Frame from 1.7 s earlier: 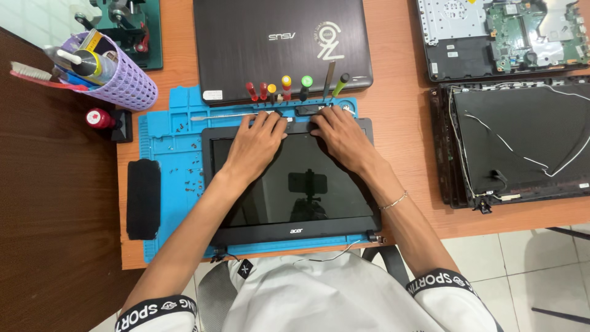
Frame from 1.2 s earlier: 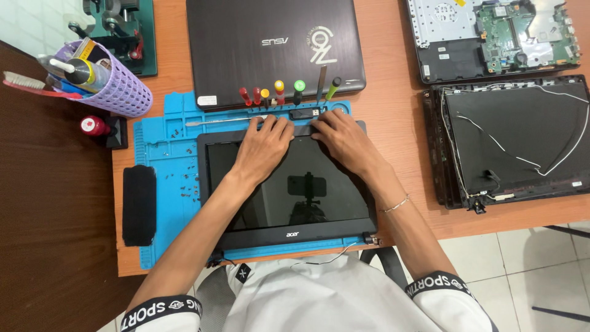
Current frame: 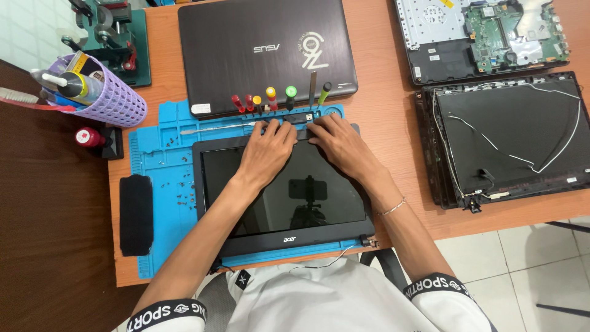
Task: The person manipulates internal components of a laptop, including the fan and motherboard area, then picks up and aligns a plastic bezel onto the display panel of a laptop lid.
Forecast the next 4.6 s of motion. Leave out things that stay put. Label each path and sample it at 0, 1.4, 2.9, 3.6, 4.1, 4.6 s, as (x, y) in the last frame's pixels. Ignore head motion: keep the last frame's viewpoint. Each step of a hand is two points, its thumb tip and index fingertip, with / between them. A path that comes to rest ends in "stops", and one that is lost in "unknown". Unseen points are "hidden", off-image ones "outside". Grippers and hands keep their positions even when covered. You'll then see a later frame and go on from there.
left hand: (291, 140)/(288, 130) (294, 142)/(290, 131) (292, 141)/(288, 129) (306, 142)/(301, 131) (313, 141)/(308, 129) (317, 138)/(311, 127)
right hand: (311, 143)/(309, 126) (312, 140)/(310, 126) (313, 140)/(310, 126) (340, 140)/(338, 123) (341, 137)/(339, 124) (344, 140)/(347, 121)

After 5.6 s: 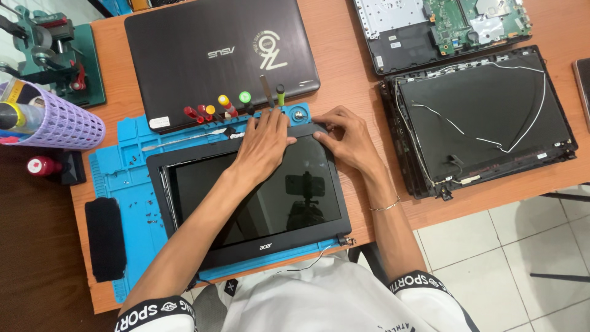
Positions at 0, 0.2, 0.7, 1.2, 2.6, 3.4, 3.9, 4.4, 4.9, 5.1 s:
left hand: (295, 139)/(284, 125) (296, 138)/(286, 123) (298, 133)/(296, 126) (303, 135)/(298, 120) (308, 135)/(300, 116) (308, 136)/(300, 118) (284, 195)/(283, 177) (290, 251)/(281, 227) stops
right hand: (314, 137)/(313, 117) (314, 135)/(312, 117) (318, 139)/(314, 116) (314, 136)/(314, 120) (326, 120)/(330, 123) (321, 125)/(327, 122) (323, 127)/(331, 122) (306, 187)/(306, 166) (310, 248)/(313, 224) (312, 247)/(313, 221)

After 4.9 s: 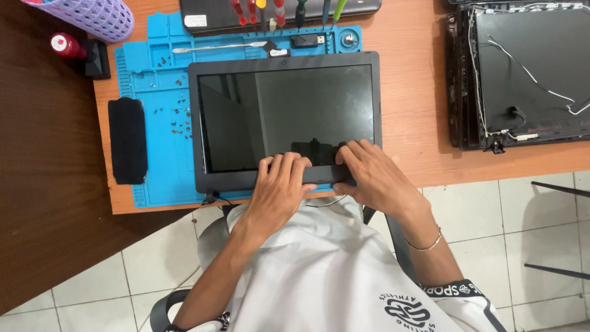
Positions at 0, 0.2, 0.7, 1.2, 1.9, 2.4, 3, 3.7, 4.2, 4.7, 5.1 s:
black plastic Acer screen bezel: (286, 122) (286, 124) (283, 125) (282, 124) (281, 124) (283, 123) (286, 118) (283, 117) (284, 106) (287, 111) (281, 109)
left hand: (316, 187)/(307, 165) (316, 187)/(307, 163) (322, 188)/(315, 164) (320, 188)/(315, 164) (322, 188)/(316, 164) (343, 187)/(338, 162) (368, 182)/(366, 154) (371, 177)/(366, 157) (369, 177)/(368, 155) (359, 173)/(359, 158) (354, 161)/(356, 161)
right hand: (337, 191)/(345, 166) (340, 190)/(346, 163) (341, 190)/(350, 163) (341, 191)/(350, 168) (346, 190)/(353, 168) (395, 141)/(393, 128) (392, 150)/(391, 134) (385, 150)/(386, 133) (378, 144)/(381, 129) (385, 139)/(380, 134) (385, 138)/(378, 129)

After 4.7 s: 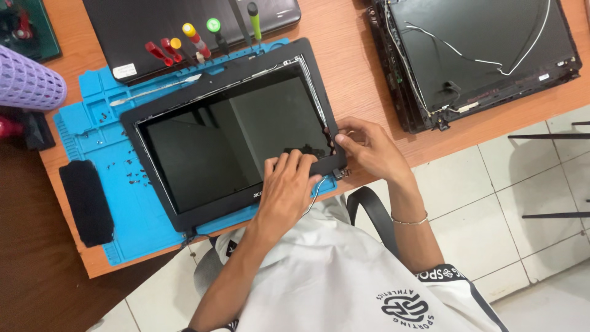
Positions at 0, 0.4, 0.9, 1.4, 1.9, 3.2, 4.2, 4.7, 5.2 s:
black plastic Acer screen bezel: (234, 136) (228, 135) (225, 128) (227, 125) (228, 141) stops
left hand: (319, 177)/(315, 163) (311, 167)/(313, 166) (308, 167)/(312, 162) (310, 167)/(310, 165) (311, 172)/(311, 168) (326, 181)/(330, 184) (314, 184)/(313, 167) (312, 181)/(309, 165) (334, 183)/(331, 175)
right hand: (337, 138)/(332, 133) (336, 137)/(329, 130) (337, 135)/(330, 129) (339, 136)/(335, 134) (332, 133)/(328, 136) (329, 132)/(327, 137) (329, 143)/(329, 123) (343, 188)/(340, 174) (343, 181)/(348, 177)

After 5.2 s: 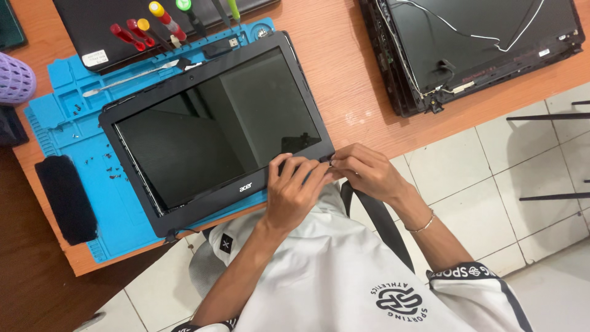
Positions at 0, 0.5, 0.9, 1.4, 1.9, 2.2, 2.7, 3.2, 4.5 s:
left hand: (325, 172)/(322, 164) (321, 171)/(323, 171) (322, 173)/(323, 175) (314, 173)/(310, 163) (297, 176)/(288, 153) (296, 176)/(289, 153) (326, 175)/(325, 167) (314, 170)/(322, 166) (300, 173)/(290, 153)
right hand: (335, 169)/(340, 165) (338, 165)/(337, 163) (337, 164)/(340, 164) (336, 173)/(334, 153) (337, 153)/(332, 139) (337, 168)/(333, 156) (332, 172)/(337, 159) (328, 172)/(337, 159) (336, 154)/(333, 141)

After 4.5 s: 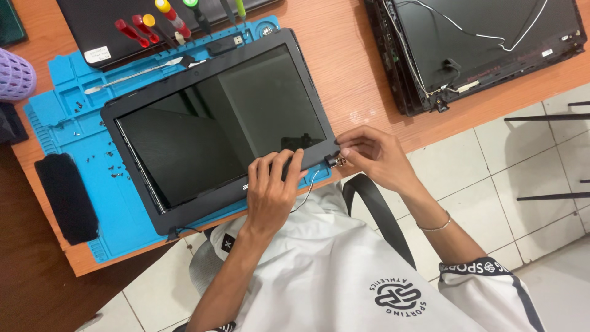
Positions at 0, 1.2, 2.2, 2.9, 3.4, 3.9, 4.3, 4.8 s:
black plastic Acer screen bezel: (219, 132) (230, 132) (215, 127) (221, 117) (219, 129) (218, 118) (213, 122) (211, 123)
left hand: (307, 171)/(298, 151) (260, 163)/(251, 148) (131, 181)/(118, 178) (98, 172)/(101, 172) (97, 183)/(105, 181) (95, 164)/(103, 165) (113, 171)/(119, 167) (112, 172)/(120, 171)
right hand: (343, 152)/(340, 140) (330, 126)/(331, 107) (333, 109)/(333, 100) (353, 119)/(358, 109) (344, 151)/(346, 146) (338, 153)/(339, 146) (329, 151)/(330, 142) (336, 160)/(334, 143)

